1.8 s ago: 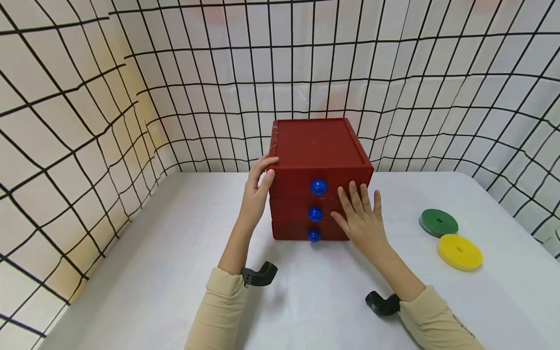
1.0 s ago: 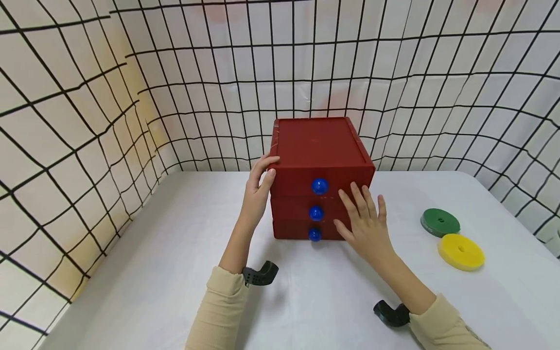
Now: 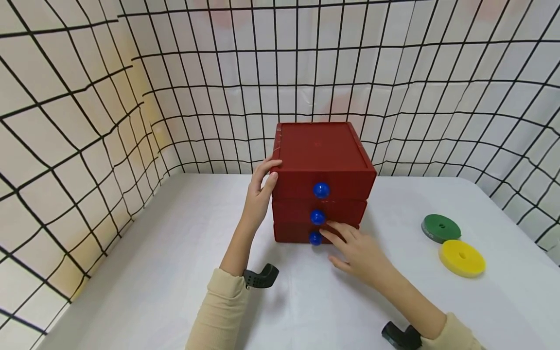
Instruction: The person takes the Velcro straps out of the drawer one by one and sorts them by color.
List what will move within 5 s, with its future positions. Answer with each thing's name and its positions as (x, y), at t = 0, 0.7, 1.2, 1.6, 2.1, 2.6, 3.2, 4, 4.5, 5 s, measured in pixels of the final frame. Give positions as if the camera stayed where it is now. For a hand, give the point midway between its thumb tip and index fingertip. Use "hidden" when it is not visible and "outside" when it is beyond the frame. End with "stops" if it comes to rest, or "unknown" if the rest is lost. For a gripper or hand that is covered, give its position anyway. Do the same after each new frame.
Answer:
red bottom drawer with blue knob: (315, 233) (313, 233) (313, 233) (313, 234) (314, 238) (316, 241) (317, 248) (319, 255) (320, 260) (321, 264)
right hand: (329, 244) (316, 248) (317, 246) (319, 245) (319, 249) (322, 259) (321, 271) (324, 292) (326, 302) (327, 317)

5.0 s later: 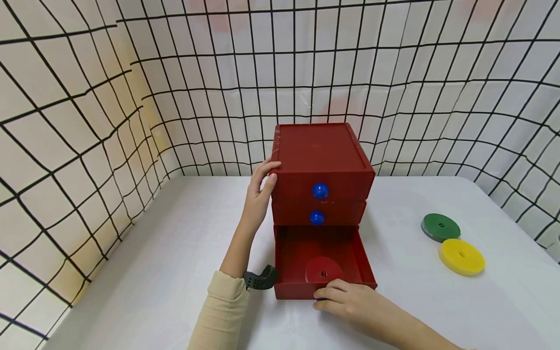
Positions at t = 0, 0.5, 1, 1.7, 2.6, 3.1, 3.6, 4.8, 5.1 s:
red Velcro strap roll: (324, 273) (324, 273) (324, 273) (324, 272) (317, 268) (320, 264) (332, 256) (361, 253) (371, 254)
right hand: (328, 318) (321, 288) (320, 266) (317, 274) (315, 272) (314, 266) (326, 260) (359, 260) (368, 260)

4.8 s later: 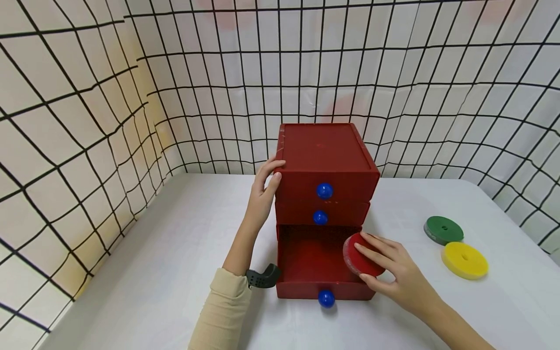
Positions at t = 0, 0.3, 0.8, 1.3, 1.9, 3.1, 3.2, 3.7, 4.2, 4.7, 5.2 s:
red Velcro strap roll: (365, 254) (375, 255) (393, 255) (412, 258) (447, 268) (486, 297) stops
right hand: (362, 260) (371, 261) (389, 260) (406, 261) (437, 265) (475, 290) (474, 291) (469, 289) (467, 287) (448, 264) (420, 257)

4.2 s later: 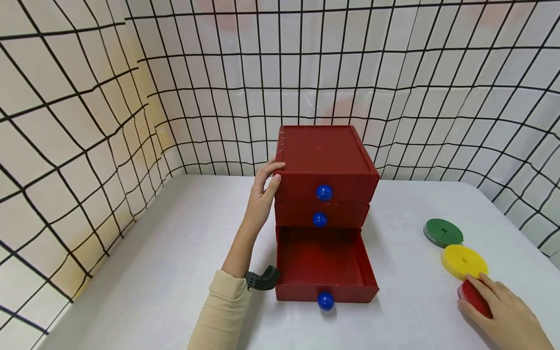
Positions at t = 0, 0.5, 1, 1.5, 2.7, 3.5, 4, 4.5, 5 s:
red bottom drawer with blue knob: (323, 266) (323, 266) (323, 266) (323, 266) (323, 265) (321, 254) (318, 246) (318, 242) (318, 238)
right hand: (466, 290) (448, 267) (419, 259) (381, 268) (346, 294) (342, 265) (341, 253) (338, 242) (341, 238)

